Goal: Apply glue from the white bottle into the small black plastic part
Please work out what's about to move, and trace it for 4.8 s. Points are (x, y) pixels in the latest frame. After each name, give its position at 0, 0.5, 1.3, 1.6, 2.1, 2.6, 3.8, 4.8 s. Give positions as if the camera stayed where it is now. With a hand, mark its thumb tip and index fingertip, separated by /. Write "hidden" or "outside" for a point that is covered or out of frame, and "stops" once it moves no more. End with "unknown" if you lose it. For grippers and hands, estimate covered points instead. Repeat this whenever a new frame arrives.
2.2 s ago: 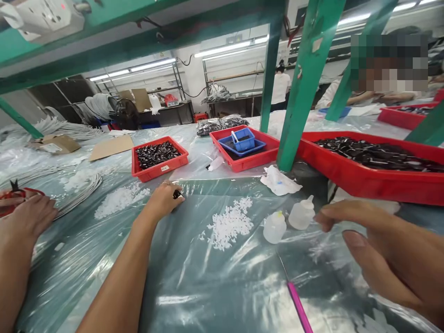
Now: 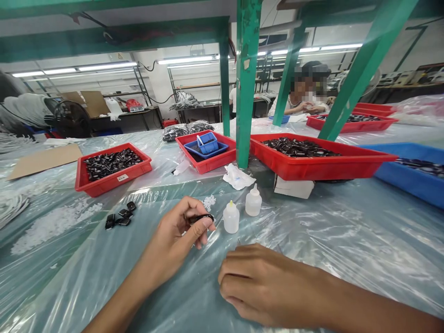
small black plastic part: (201, 218) (196, 214) (194, 203) (195, 203) (198, 207) (212, 223) (212, 233) (215, 233)
white glue bottle with yellow nozzle: (231, 218) (231, 218) (244, 202) (246, 205) (254, 202) (261, 192) (266, 197) (263, 197)
left hand: (212, 214)/(204, 220) (209, 208)/(202, 215) (202, 203)/(197, 201) (199, 202)/(196, 200) (201, 208)/(200, 206) (219, 227)/(215, 223) (223, 240)/(215, 230) (221, 237)/(220, 231)
right hand: (228, 290)/(235, 301) (239, 228)/(241, 232) (246, 210)/(238, 192) (249, 210)/(235, 193) (253, 206)/(243, 186) (262, 195)/(252, 171) (265, 203)/(256, 175) (263, 197)/(253, 173)

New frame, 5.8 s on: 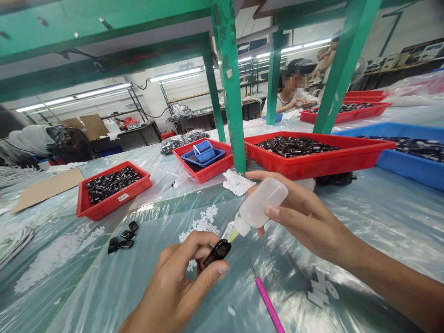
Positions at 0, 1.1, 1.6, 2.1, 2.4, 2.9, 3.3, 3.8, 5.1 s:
small black plastic part: (218, 253) (219, 254) (222, 257) (221, 256) (221, 256) (218, 252) (207, 246) (201, 239) (211, 242)
white glue bottle with yellow nozzle: (262, 205) (264, 204) (264, 207) (265, 207) (265, 207) (268, 193) (265, 188) (265, 194) (260, 203)
left hand: (222, 257)/(221, 249) (225, 259)/(225, 251) (225, 263)/(227, 251) (226, 264)/(228, 253) (225, 264)/(227, 253) (226, 257)/(222, 240) (214, 246)/(206, 239) (204, 234)/(209, 236) (208, 234)/(224, 248)
right hand: (262, 203)/(247, 175) (265, 201)/(250, 173) (265, 204)/(249, 170) (265, 205)/(250, 171) (264, 205)/(249, 171) (270, 184)/(254, 166) (272, 178)/(256, 173) (272, 185)/(254, 175) (259, 200)/(249, 188)

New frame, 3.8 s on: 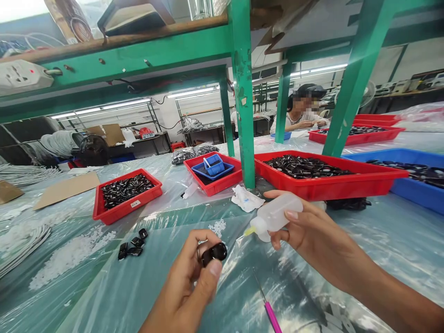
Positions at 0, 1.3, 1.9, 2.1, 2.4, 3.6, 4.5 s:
small black plastic part: (214, 253) (223, 257) (225, 258) (226, 259) (226, 259) (228, 262) (229, 262)
white glue bottle with yellow nozzle: (276, 215) (272, 223) stops
left hand: (220, 249)/(220, 251) (223, 249)/(235, 266) (225, 253)/(238, 265) (225, 254)/(238, 265) (225, 254)/(239, 263) (226, 256)/(237, 258) (230, 258)/(244, 262)
right hand: (283, 207)/(266, 195) (271, 220)/(261, 207) (272, 221)/(261, 205) (274, 222)/(262, 205) (272, 223)/(261, 206) (276, 223)/(260, 198) (273, 222)/(258, 195)

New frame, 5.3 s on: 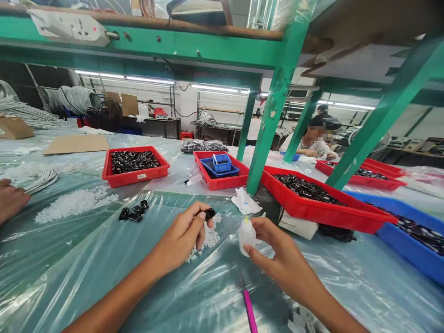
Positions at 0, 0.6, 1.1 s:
small black plastic part: (207, 214) (220, 224) (221, 227)
left hand: (209, 211)/(212, 222) (222, 222)/(223, 223) (224, 225)/(224, 225)
right hand: (244, 244)/(242, 229) (250, 251)/(247, 227) (231, 311)/(225, 325)

